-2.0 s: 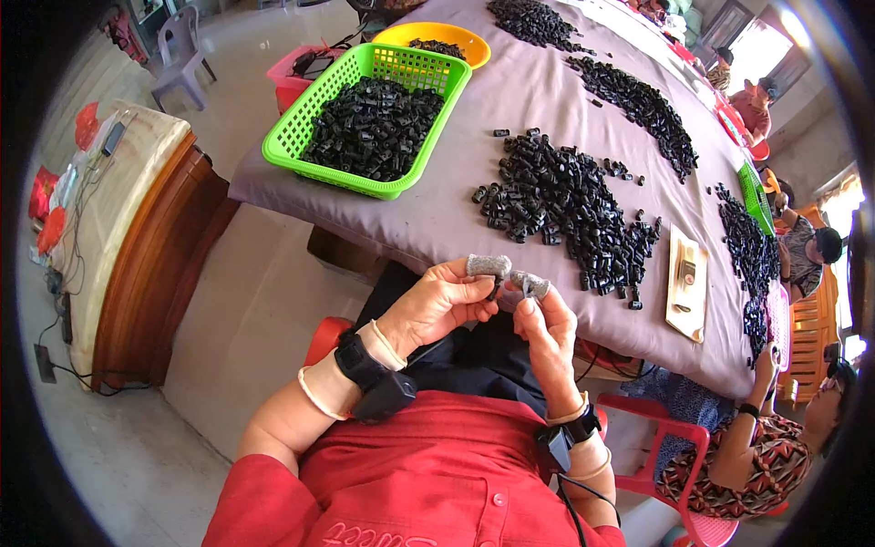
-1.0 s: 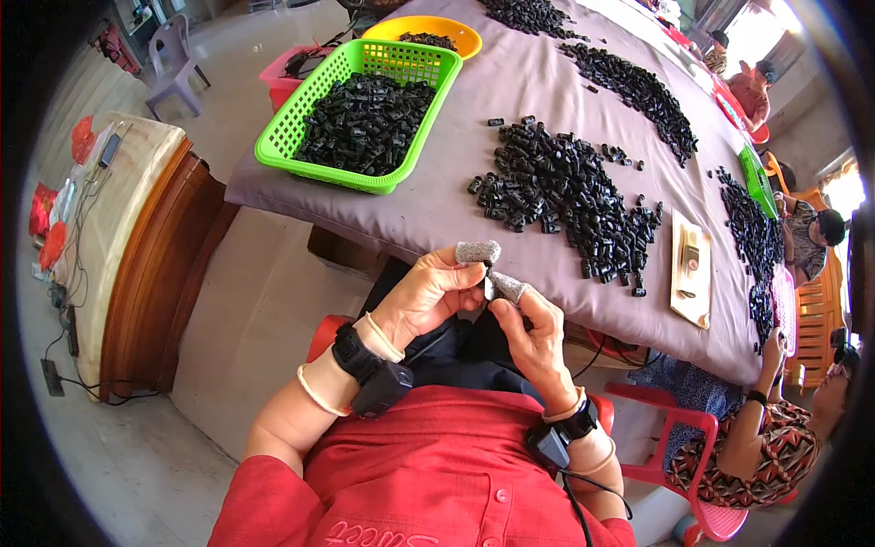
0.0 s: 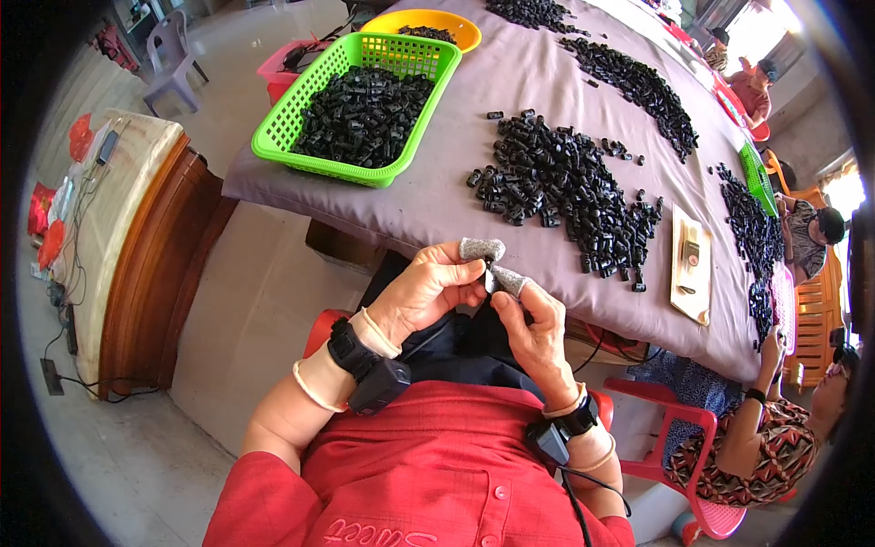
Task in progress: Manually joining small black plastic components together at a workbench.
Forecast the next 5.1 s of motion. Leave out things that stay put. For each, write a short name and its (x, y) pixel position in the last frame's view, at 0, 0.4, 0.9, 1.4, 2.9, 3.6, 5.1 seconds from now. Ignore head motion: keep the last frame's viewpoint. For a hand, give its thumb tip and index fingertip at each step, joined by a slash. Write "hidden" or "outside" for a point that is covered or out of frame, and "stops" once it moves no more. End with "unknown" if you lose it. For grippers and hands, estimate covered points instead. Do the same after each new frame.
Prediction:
small metal trimming knife: (489, 282) (489, 281) (488, 281) (487, 282) (483, 282) (483, 280) (507, 271)
small black plastic component: (488, 264) (487, 265) (487, 265) (485, 265) (483, 266) (484, 264) (470, 233)
left hand: (478, 261)/(495, 250) (478, 263)/(496, 251) (477, 264)/(495, 252) (479, 263)/(492, 253) (472, 259)/(490, 253) (475, 261)/(488, 255) (460, 231)/(471, 219)

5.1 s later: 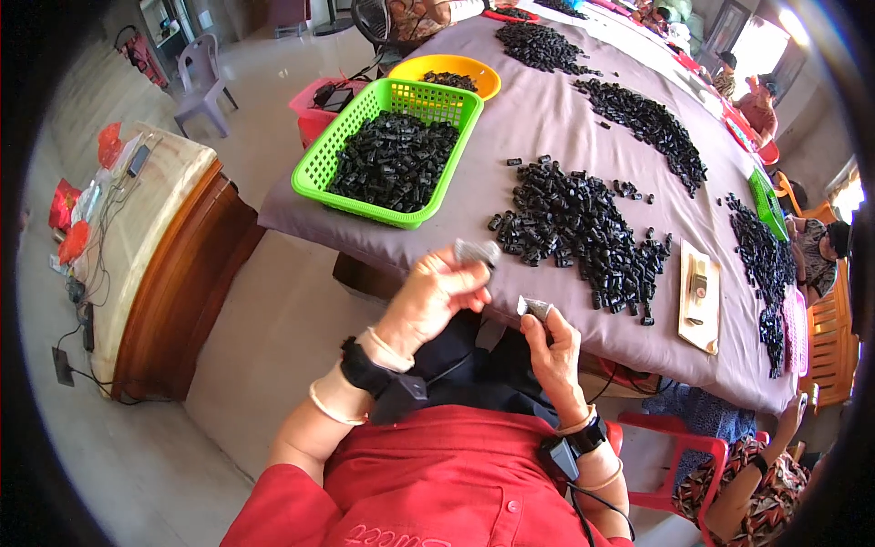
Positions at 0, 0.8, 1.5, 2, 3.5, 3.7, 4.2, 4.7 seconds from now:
small metal trimming knife: (522, 306) (540, 308) (556, 310) (554, 317) (555, 315) (553, 318) (516, 315) (517, 312)
small black plastic component: hidden hidden (524, 311) (529, 304) (528, 319) (523, 322) (512, 292) (516, 294)
left hand: (481, 269)/(490, 258) (507, 251)/(517, 238) (520, 315)/(527, 289) (524, 310)/(533, 294) (523, 309)/(538, 298) (521, 311)/(537, 293) (503, 286)/(516, 273) (508, 290)/(523, 279)

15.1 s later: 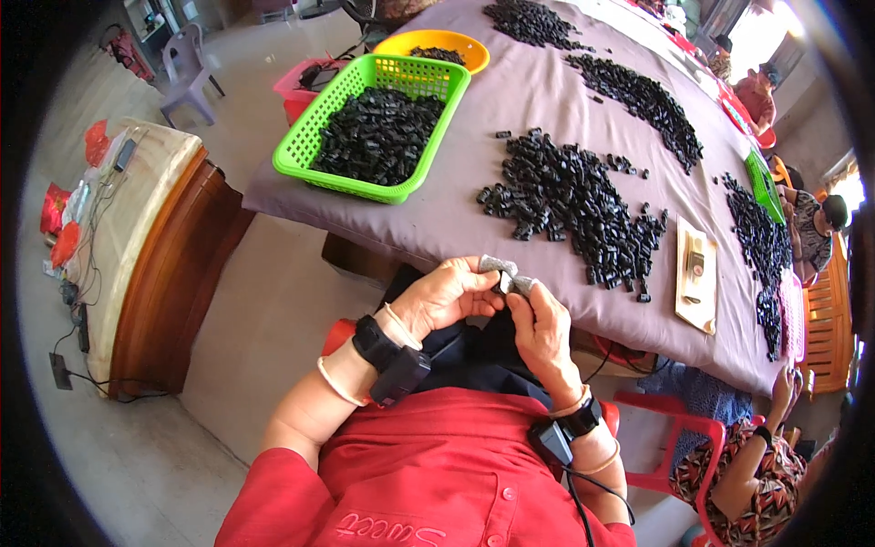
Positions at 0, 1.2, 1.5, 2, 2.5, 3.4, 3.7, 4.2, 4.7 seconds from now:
small metal trimming knife: (506, 284) (521, 274) (548, 267) (542, 279) (539, 285) (543, 286) (517, 282) (510, 285) (507, 287)
small black plastic component: hidden hidden (523, 267) (521, 285) (519, 287) (504, 262) stops
left hand: (495, 273)/(509, 269) (521, 234)/(517, 221) (518, 272)/(518, 254) (516, 293)/(516, 273) (516, 292)/(510, 278) (502, 269)/(513, 252) (497, 259)/(512, 252) stops
right hand: (513, 296)/(523, 303) (528, 287)/(533, 292) (540, 280)/(541, 271) (532, 284)/(531, 269) (526, 287)/(523, 279) (538, 283)/(530, 270) (522, 293)/(512, 284) (513, 301)/(509, 286) (512, 303)/(511, 283)

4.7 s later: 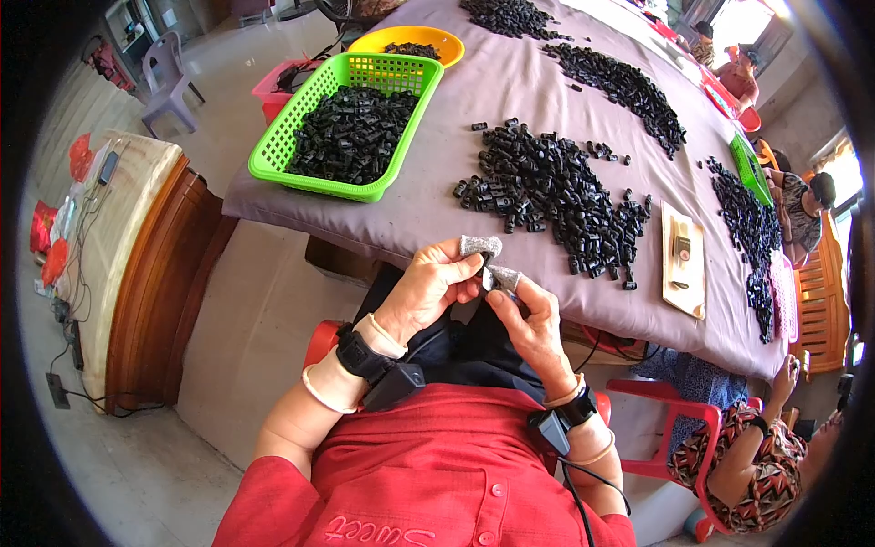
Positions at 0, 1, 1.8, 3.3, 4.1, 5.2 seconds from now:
right hand: (494, 296)/(492, 277) (494, 295)/(491, 283) (491, 294)/(492, 289) stops

